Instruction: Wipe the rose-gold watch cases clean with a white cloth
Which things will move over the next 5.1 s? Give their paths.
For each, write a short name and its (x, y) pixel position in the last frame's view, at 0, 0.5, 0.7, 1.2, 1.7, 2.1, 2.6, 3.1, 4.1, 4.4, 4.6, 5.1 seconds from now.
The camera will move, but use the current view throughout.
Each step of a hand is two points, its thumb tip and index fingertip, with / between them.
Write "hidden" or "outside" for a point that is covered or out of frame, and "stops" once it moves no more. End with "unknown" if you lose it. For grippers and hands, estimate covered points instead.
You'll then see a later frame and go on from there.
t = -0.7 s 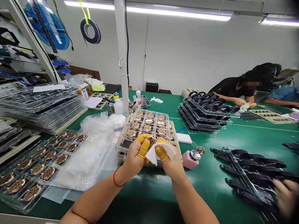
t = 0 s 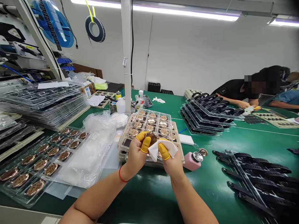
white cloth: (163, 149) (158, 156) (165, 149) (166, 152) (175, 139) (168, 141) (163, 153) (160, 156) (165, 160) (162, 157) (172, 161) (179, 165)
rose-gold watch case: (151, 139) (154, 144) (155, 145) (151, 140) (131, 142) stops
rose-gold watch case: (134, 133) (134, 133) (134, 133) (134, 133) (134, 133) (134, 133) (137, 131) (156, 149) (163, 152) (160, 146) (164, 153) (157, 146)
left hand: (153, 139)/(155, 139) (158, 141)/(156, 146) (155, 137)/(156, 139) (152, 138)/(153, 132) (131, 136)/(131, 139) (133, 133)/(133, 134) (140, 134)/(139, 135) (155, 148)/(152, 154) (159, 152)/(163, 150) (158, 150)/(161, 149) (163, 158)/(164, 156) (158, 145)/(157, 145)
right hand: (155, 145)/(153, 144) (155, 149)/(155, 153) (161, 143)/(158, 143) (159, 146)/(156, 147) (170, 133)/(169, 133) (166, 136)/(165, 137) (159, 142)/(158, 141) (159, 145)/(158, 148) (168, 152)/(163, 147) (161, 151)/(159, 143) (167, 146)/(160, 148) (172, 148)/(170, 143)

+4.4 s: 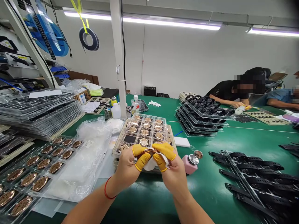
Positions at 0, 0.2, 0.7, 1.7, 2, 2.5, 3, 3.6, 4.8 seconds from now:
white cloth: (154, 163) (164, 166) (171, 170) (153, 161) (153, 166) (159, 178) (156, 180) (161, 162) (160, 165)
rose-gold watch case: (151, 151) (155, 159) (148, 152) (144, 156) (146, 159) (146, 175) (146, 170) (151, 158) (148, 155)
left hand: (150, 156)/(153, 154) (155, 164)/(156, 162) (150, 151)/(150, 150) (145, 155)/(151, 152) (144, 154)/(150, 154) (145, 170)/(151, 169) (146, 166)/(147, 165) (156, 162)/(154, 170) (145, 154)/(150, 150)
right hand: (153, 157)/(151, 149) (158, 151)/(152, 154) (163, 153)/(163, 148) (154, 155)/(147, 155) (143, 161)/(146, 162) (148, 174)/(147, 168) (146, 174)/(145, 168) (156, 150)/(155, 159) (155, 160)/(149, 151)

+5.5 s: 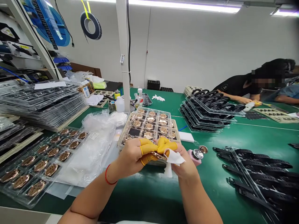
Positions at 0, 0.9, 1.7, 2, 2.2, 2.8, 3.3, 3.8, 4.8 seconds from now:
white cloth: (173, 160) (172, 175) (172, 172) (176, 163) (171, 149) (166, 149) (173, 159) (179, 160) (165, 171)
rose-gold watch case: (160, 157) (155, 161) (156, 158) (163, 156) (156, 148) (153, 141) (161, 154) (161, 152) (152, 161)
left hand: (157, 156)/(161, 151) (157, 161)/(158, 161) (152, 160)/(160, 150) (162, 161)/(164, 163) (158, 147)/(159, 155) (155, 145)/(156, 132) (162, 155)/(165, 154) (161, 152)/(163, 148) (151, 158)/(155, 156)
right hand: (164, 152)/(156, 154) (158, 169)/(156, 161) (163, 162)/(160, 160) (167, 150)/(162, 147) (169, 141)/(164, 138) (156, 147)/(155, 140) (164, 150)/(162, 152) (165, 157)/(164, 152) (152, 170)/(155, 161)

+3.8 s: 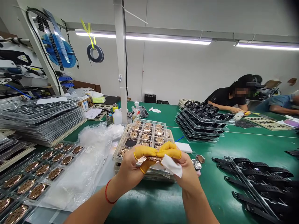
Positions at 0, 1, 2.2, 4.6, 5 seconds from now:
white cloth: (171, 166) (159, 178) (172, 161) hidden (180, 162)
rose-gold watch case: (155, 159) (146, 169) (147, 151) hidden (130, 143)
rose-gold watch case: (144, 145) (144, 145) (144, 145) (133, 136) (150, 151)
left hand: (155, 160)/(157, 155) (145, 165)/(150, 163) (140, 149)/(144, 160) (140, 140)/(138, 137) (149, 153)/(151, 155)
right hand: (159, 163)/(157, 158) (146, 178)/(149, 169) (164, 151)/(162, 151) unknown

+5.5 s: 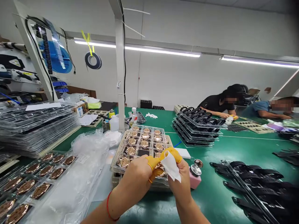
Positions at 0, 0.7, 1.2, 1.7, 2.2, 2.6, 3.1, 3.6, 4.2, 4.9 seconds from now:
white cloth: (171, 167) (159, 167) (174, 171) (166, 169) (159, 172) (171, 186) (175, 172) (164, 178) (169, 173) (175, 176)
rose-gold watch case: (159, 166) (158, 163) (157, 162) (154, 157) (153, 167) (152, 178) (161, 165) (153, 158) (156, 160) (157, 164)
left hand: (159, 166)/(157, 169) (148, 154)/(144, 167) (159, 164)/(161, 161) (150, 157)/(156, 153) (149, 158)/(154, 158) (150, 170)/(153, 174) (161, 172)/(161, 169) (151, 155)/(156, 161) (153, 161)/(155, 160) (157, 167)/(159, 161)
right hand: (157, 161)/(157, 158) (151, 162)/(152, 155) (167, 161)/(157, 158) (157, 160)/(154, 150) (147, 171)/(148, 161) (158, 184)/(153, 178) (161, 163)/(158, 157) (157, 167)/(153, 155) (162, 164)/(157, 156) (165, 166)/(161, 157)

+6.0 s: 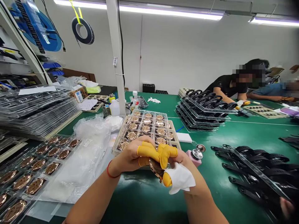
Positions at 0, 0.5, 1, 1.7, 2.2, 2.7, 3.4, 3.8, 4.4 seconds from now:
white cloth: (180, 178) (173, 143) (176, 146) (178, 155) (178, 156) (179, 164) (181, 161) (178, 162) (169, 140)
rose-gold watch case: (156, 170) (148, 134) (151, 139) (162, 146) (158, 148) (159, 158) (157, 141) (160, 146) (138, 128)
left hand: (155, 163)/(160, 164) (153, 134)/(150, 134) (158, 141)/(154, 131) (158, 152)/(163, 141) (153, 146)/(159, 143) (154, 156)/(160, 151) (159, 146)/(159, 142) (161, 151)/(161, 150) (139, 129)/(137, 120)
right hand: (161, 173)/(158, 168) (171, 137)/(167, 134) (164, 139)/(164, 136) (162, 150)/(166, 148) (165, 148)/(159, 145) (166, 158)/(165, 155) (167, 151)/(170, 144) (165, 156)/(167, 152) (164, 137)/(158, 133)

